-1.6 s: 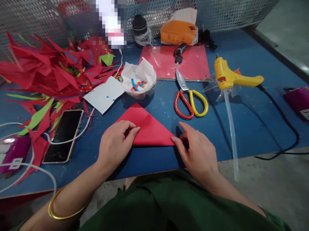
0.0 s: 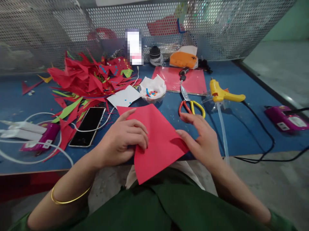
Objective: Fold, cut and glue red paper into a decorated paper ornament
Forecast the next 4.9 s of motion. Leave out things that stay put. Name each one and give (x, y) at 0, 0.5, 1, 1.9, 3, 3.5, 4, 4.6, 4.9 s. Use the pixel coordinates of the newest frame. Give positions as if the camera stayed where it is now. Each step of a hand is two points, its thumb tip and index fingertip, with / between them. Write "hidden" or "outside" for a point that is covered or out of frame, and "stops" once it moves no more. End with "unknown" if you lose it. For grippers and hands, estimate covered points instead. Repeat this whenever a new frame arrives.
red paper sheet: (154, 140) (151, 149) (155, 141) (144, 133) (143, 134) (146, 131) (148, 130) stops
left hand: (140, 143)/(144, 155) (137, 155)/(140, 164) (116, 134)/(130, 128) (144, 150)/(147, 152) (140, 150)/(143, 151) (142, 139)/(138, 145) (142, 137)/(137, 143) stops
right hand: (178, 130)/(179, 117) (164, 125)/(159, 122) (181, 124)/(163, 123) (182, 142)/(175, 141) (178, 146)/(173, 146) (181, 143)/(178, 135) (181, 142)/(178, 134) (182, 138)/(180, 134) (181, 138)/(181, 134)

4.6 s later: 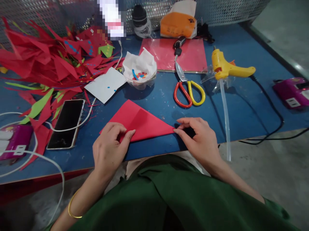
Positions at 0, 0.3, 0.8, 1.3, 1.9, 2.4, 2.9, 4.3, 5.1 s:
red paper sheet: (137, 122) (137, 122) (137, 122) (135, 125) (145, 151) (128, 124) (124, 166) (130, 125) (133, 123)
left hand: (132, 129)/(126, 136) (131, 129)/(125, 135) (132, 129)/(126, 135) (130, 143)/(135, 144) (130, 148)/(130, 160) (106, 130)/(112, 124) (65, 161)/(81, 148) (124, 132)/(120, 141) (125, 127)/(123, 129)
right hand: (177, 128)/(176, 123) (176, 128)/(176, 123) (176, 129)/(176, 123) (176, 131)/(174, 127) (155, 108)/(156, 100) (166, 96)/(168, 97) (184, 128)/(167, 133) (167, 127)/(164, 119) (169, 130)/(167, 123)

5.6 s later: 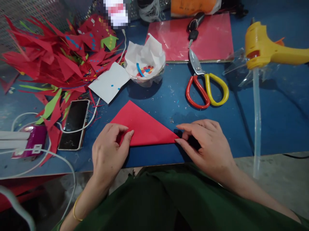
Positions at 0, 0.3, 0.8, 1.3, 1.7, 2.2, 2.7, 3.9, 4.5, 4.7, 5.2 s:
red paper sheet: (138, 126) (137, 127) (134, 127) (134, 126) (136, 126) (136, 125) (136, 126) (135, 131) (122, 130) (116, 127) (123, 119)
left hand: (129, 131)/(127, 133) (129, 132)/(127, 134) (131, 141)/(147, 127) (164, 169)/(160, 131) (165, 172)/(167, 135) (164, 170)/(168, 135) (165, 170)/(168, 135) (120, 150)/(130, 140) (108, 149)/(120, 138) (102, 141)/(113, 131) (101, 130)/(113, 120)
right hand: (178, 137)/(176, 129) (178, 138)/(176, 130) (178, 138)/(177, 130) (181, 139)/(179, 132) (183, 138)/(180, 133) (191, 141)/(185, 132) (190, 143)/(179, 143) (185, 146)/(177, 143) (164, 141)/(158, 138) (163, 133)/(156, 132) (160, 131)/(152, 123)

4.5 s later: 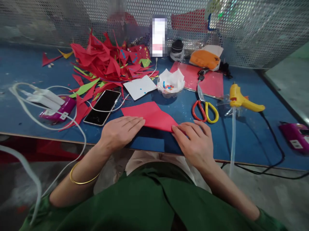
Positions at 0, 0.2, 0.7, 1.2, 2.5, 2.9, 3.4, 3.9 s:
red paper sheet: (150, 116) (149, 112) (157, 107) (156, 134) (154, 119) (155, 136) (158, 124) (154, 122)
left hand: (136, 126)/(146, 121) (136, 118)/(145, 115) (140, 110)/(147, 107) (145, 116)/(150, 125) (137, 117)/(139, 110) (146, 115)/(148, 116) (151, 157)/(150, 141) (138, 146)/(139, 144)
right hand: (176, 132)/(173, 128) (178, 124)/(174, 122) (179, 121)/(176, 114) (173, 107)/(170, 98) (182, 115)/(182, 114) (194, 129)/(176, 127) (174, 142)/(166, 141) (166, 128)/(165, 129)

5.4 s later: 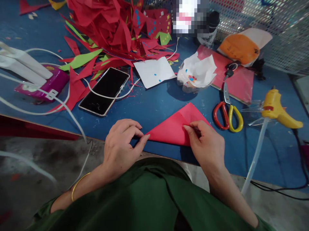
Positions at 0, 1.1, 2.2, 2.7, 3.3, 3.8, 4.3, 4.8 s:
left hand: (146, 133)/(142, 138) (150, 137)/(145, 138) (146, 135)/(142, 139) (145, 135)/(141, 139) (143, 133)/(141, 140) (145, 140)/(162, 133) (146, 140)/(161, 135) (160, 154)/(165, 138)

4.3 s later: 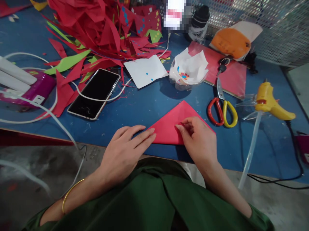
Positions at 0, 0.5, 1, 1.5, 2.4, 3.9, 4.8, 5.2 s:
red paper sheet: (176, 125) (177, 125) (178, 125) (179, 126) (183, 127) (189, 116) (203, 55) (201, 60)
left hand: (139, 142)/(155, 136) (156, 155)/(160, 139) (158, 157)/(159, 138) (162, 157)/(159, 136) (165, 162)/(166, 141) (171, 104)/(168, 106) (188, 76)/(193, 70) (187, 79)/(194, 76)
right hand: (177, 124)/(182, 124) (179, 124)/(182, 124) (179, 125)/(182, 124) (184, 134)/(189, 126) (171, 166)/(171, 146) (225, 137)/(209, 128) (182, 107)/(179, 117) (181, 110)/(179, 119)

